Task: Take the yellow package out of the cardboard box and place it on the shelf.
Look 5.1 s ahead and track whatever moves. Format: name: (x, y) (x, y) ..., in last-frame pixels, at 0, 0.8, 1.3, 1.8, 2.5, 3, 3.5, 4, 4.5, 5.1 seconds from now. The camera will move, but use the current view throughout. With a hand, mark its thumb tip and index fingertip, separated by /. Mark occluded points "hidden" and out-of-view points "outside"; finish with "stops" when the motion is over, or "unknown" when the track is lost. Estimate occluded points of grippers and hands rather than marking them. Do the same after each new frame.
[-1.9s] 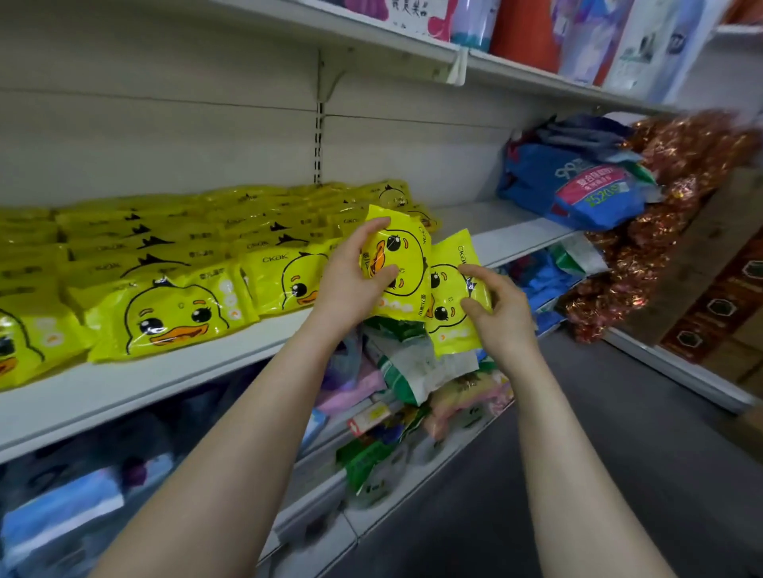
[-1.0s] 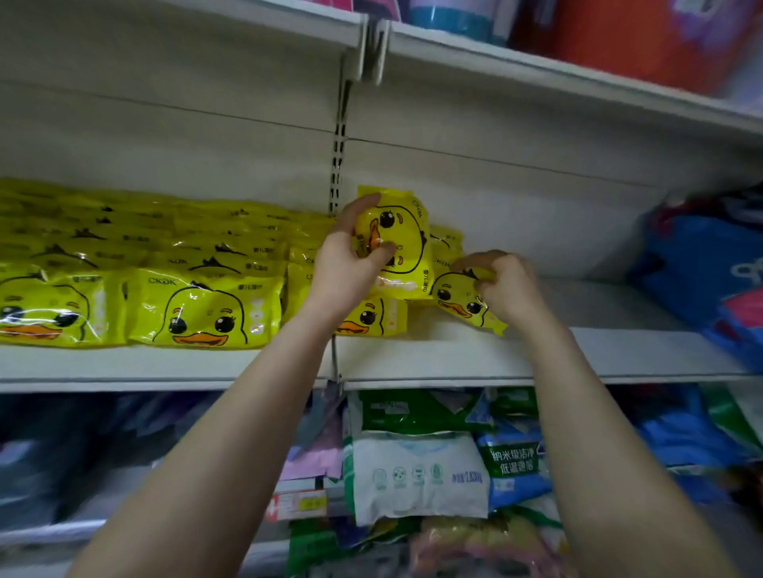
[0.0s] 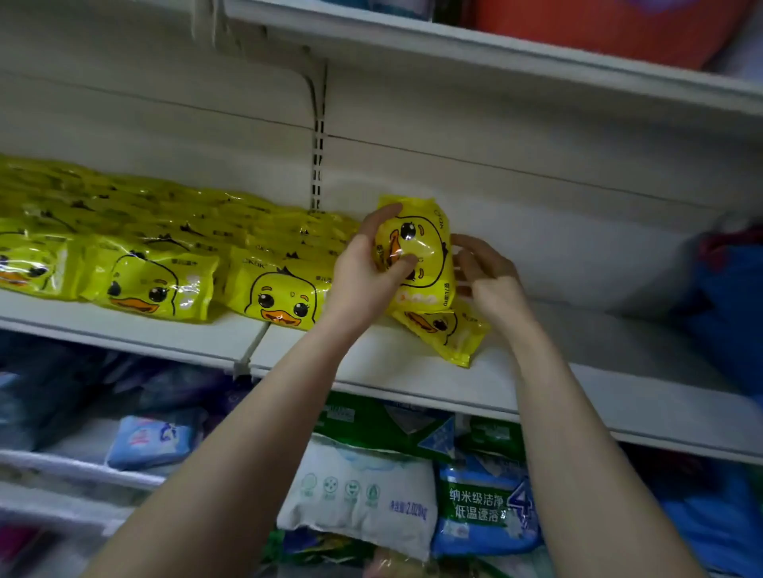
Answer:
yellow duck wipes pack: (416, 254) (455, 335) (446, 329) (435, 306) (435, 297) (431, 293) (429, 287) (414, 290) (414, 290) hidden
yellow duck wipes pack: (444, 328) (415, 284) (412, 280) (418, 255) (420, 256) (420, 254) (433, 250) (422, 258) hidden hidden
left hand: (415, 258)/(402, 206) (442, 349)/(452, 296) (432, 345)/(441, 278) (420, 326)/(421, 272) (417, 313)/(419, 259) (419, 306)/(413, 261) (413, 302)/(408, 252) (409, 269)/(399, 223) (161, 285)/(145, 247) outside
right hand: (458, 256)/(445, 243) (468, 289)/(452, 286) (443, 295)/(439, 281) (460, 277)/(460, 267) (461, 274)/(464, 266) (463, 251)/(448, 260) (466, 249)/(452, 254) (448, 242)/(436, 229) (204, 277)/(196, 256) outside

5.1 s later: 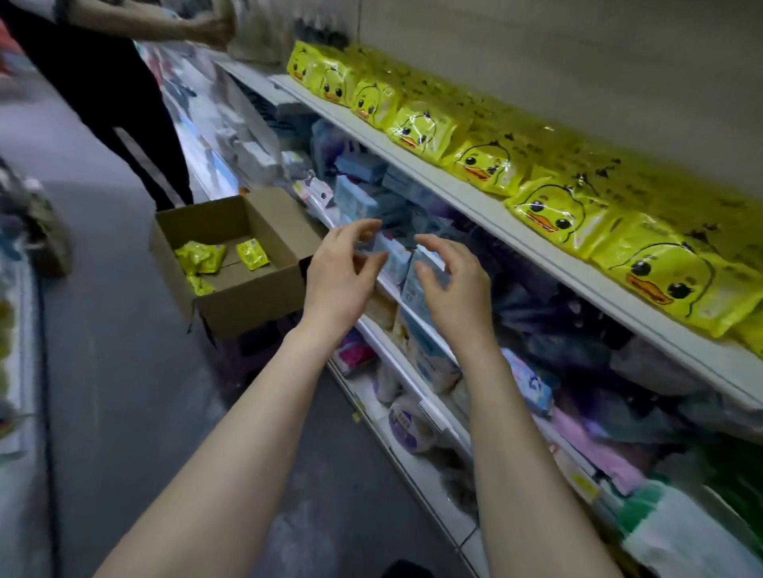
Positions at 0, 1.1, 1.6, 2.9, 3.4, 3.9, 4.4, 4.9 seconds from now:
yellow duck wipes pack: hidden hidden hidden (209, 229) (215, 251) (231, 261) stops
yellow duck wipes pack: (252, 253) (252, 253) (252, 253) (252, 253) (254, 249) (262, 272) (265, 274) (253, 277)
left hand: (383, 254)/(380, 225) (227, 169)/(225, 156) (201, 172)/(204, 162) (214, 245)/(223, 235) (226, 256)/(223, 243) (234, 273)/(244, 259) (237, 260)/(248, 249) (238, 252)/(243, 255)
right hand: (422, 265)/(416, 241) (260, 177)/(249, 159) (231, 184)/(224, 169) (239, 243)/(247, 233) (241, 260)/(250, 245) (255, 281)/(267, 271) (265, 270)/(275, 268) (249, 275)/(271, 269)

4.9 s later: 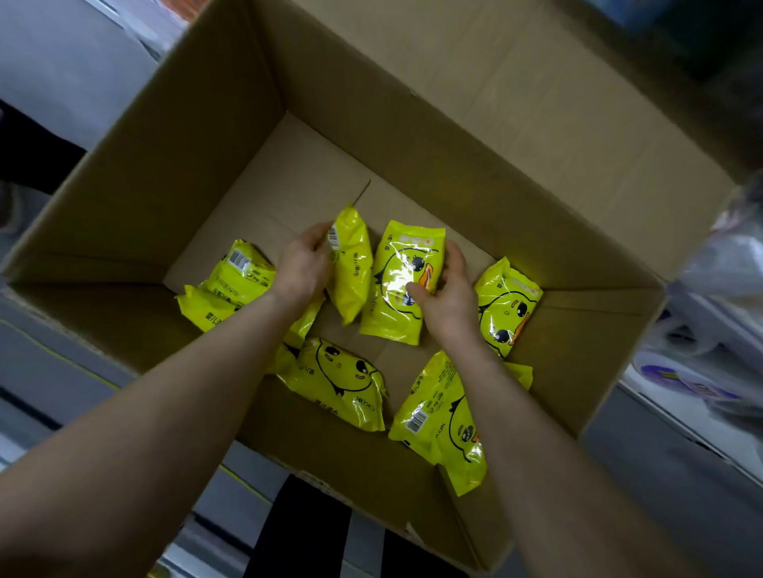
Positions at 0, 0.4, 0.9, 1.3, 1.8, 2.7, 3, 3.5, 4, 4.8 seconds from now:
yellow duck wipes pack: (349, 265) (367, 275) (348, 259) (346, 252) (380, 270) hidden hidden hidden hidden hidden
yellow duck wipes pack: (403, 281) (408, 284) (406, 294) (417, 304) (517, 314) hidden hidden hidden hidden hidden
left hand: (338, 234)/(339, 223) (347, 266)/(324, 226) (378, 275)/(341, 228) (345, 246)/(332, 226) (373, 293)/(370, 201) unknown
right hand: (405, 290)/(440, 243) (407, 289)/(434, 231) (437, 289)/(402, 230) (429, 299)/(411, 255) (509, 337)/(545, 258) unknown

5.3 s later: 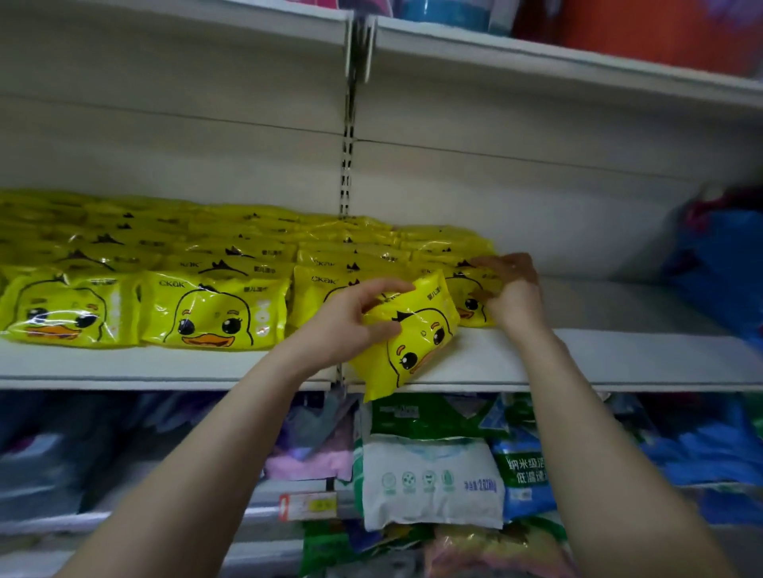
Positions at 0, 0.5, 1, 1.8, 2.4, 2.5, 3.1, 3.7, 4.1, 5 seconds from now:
yellow duck wipes pack: (408, 334) (482, 325) (477, 324) (483, 309) (481, 308) (470, 309) (470, 309) hidden hidden hidden
yellow duck wipes pack: (467, 294) (514, 263) (514, 263) (514, 263) (514, 263) (514, 263) hidden hidden hidden hidden
left hand: (400, 326)/(415, 286) (475, 311)/(494, 280) (468, 303)/(497, 281) (448, 319)/(483, 273) (462, 308)/(478, 255) (454, 295)/(460, 246) (147, 324)/(143, 273) outside outside outside
right hand: (483, 301)/(471, 264) (548, 297)/(545, 264) (484, 332)/(506, 279) (518, 286)/(521, 277) (535, 254)/(518, 234) (516, 257)/(500, 235) (226, 307)/(202, 285) outside outside outside

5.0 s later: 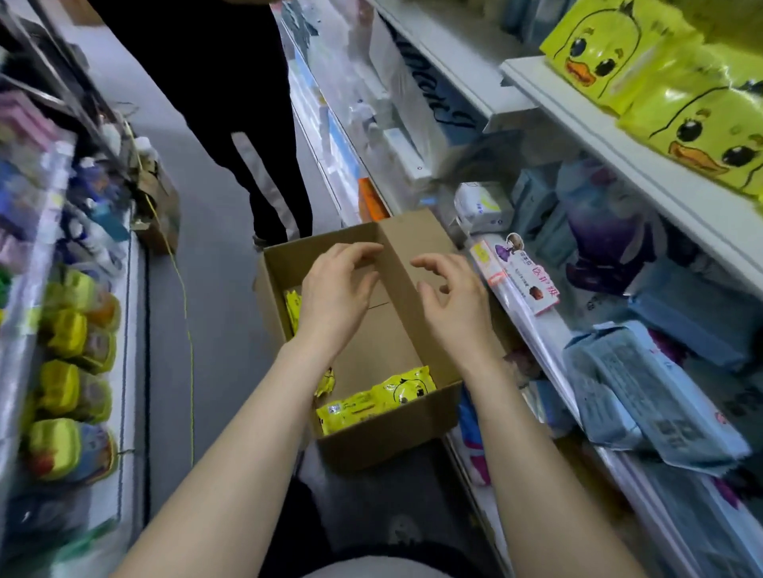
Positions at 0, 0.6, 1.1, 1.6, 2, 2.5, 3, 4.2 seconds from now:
yellow duck wipes pack: hidden hidden (299, 312) (316, 323) (349, 325) (356, 323) (355, 327) (353, 329)
yellow duck wipes pack: (324, 384) (324, 384) (314, 366) (320, 372) (386, 356) (365, 359) (381, 351) (377, 364)
left hand: (375, 272)/(380, 247) (307, 272)/(317, 257) (300, 316)/(320, 312) (309, 327)/(324, 321) (339, 320)/(352, 311) (342, 331)/(352, 313) (348, 330)/(355, 315) (346, 338)/(359, 311)
right hand: (426, 285)/(412, 263) (326, 311)/(334, 287) (307, 360)/(332, 338) (316, 363)/(334, 347) (383, 347)/(397, 343) (359, 353)/(380, 336) (381, 342)/(389, 334) (377, 360)/(400, 357)

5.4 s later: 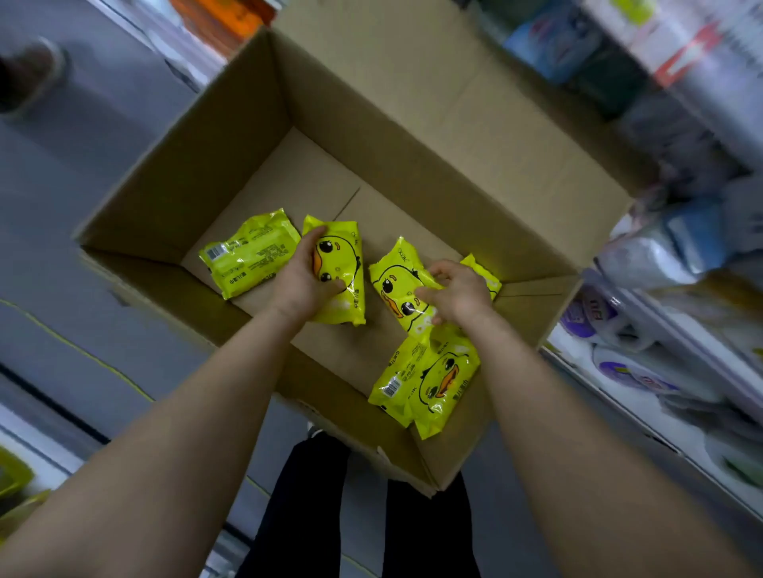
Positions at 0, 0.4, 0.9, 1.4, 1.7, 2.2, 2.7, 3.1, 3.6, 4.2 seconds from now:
yellow duck wipes pack: (335, 269) (387, 254) outside hidden hidden hidden hidden hidden hidden hidden
yellow duck wipes pack: (407, 286) (479, 311) outside hidden hidden hidden hidden hidden hidden hidden
left hand: (345, 287)/(323, 229) (396, 274)/(392, 212) outside unknown
right hand: (414, 292)/(420, 275) (494, 317)/(518, 264) outside unknown

